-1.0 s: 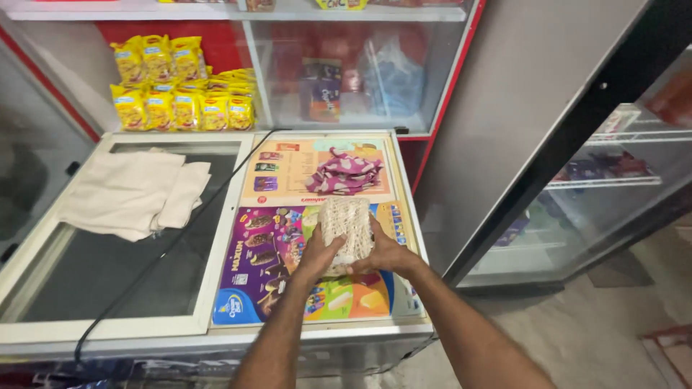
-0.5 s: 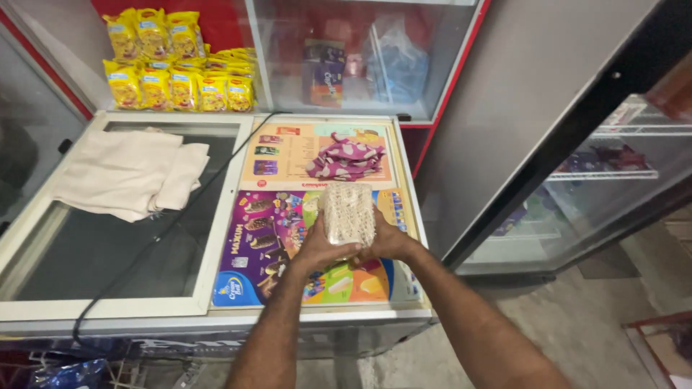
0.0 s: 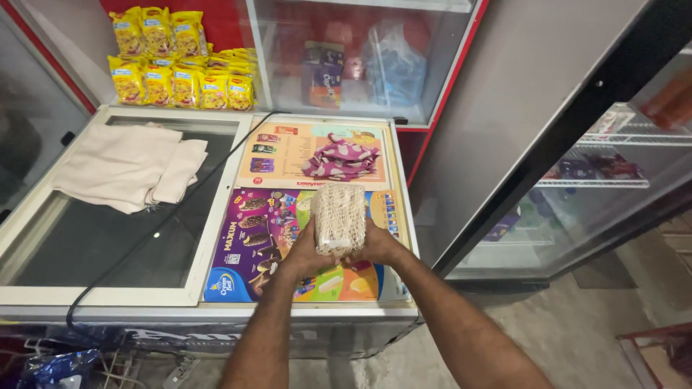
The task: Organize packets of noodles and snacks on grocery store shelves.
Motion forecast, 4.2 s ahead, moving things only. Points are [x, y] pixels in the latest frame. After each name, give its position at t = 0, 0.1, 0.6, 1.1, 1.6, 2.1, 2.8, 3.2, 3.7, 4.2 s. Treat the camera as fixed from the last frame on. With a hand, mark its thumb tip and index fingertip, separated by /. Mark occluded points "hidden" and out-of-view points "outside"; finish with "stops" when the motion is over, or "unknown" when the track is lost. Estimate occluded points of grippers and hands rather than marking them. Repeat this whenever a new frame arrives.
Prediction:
clear packet of dried noodles: [341, 219] [339, 219] [344, 216] [345, 214] [344, 215] [343, 213] [342, 212] [336, 214] [337, 215] [381, 217]
left hand: [338, 262]/[323, 212] [339, 261]/[326, 213] [341, 259]/[321, 211] [344, 254]/[322, 213] [342, 254]/[321, 213] [343, 253]/[319, 212] [342, 254]/[318, 214] [339, 252]/[311, 215] [329, 247]/[300, 219] [316, 307]/[289, 290]
right hand: [346, 263]/[351, 219] [346, 261]/[355, 218] [349, 257]/[355, 221] [351, 249]/[361, 218] [349, 247]/[360, 224] [350, 248]/[360, 223] [350, 248]/[359, 224] [342, 252]/[361, 213] [334, 245]/[342, 200] [330, 301]/[322, 273]

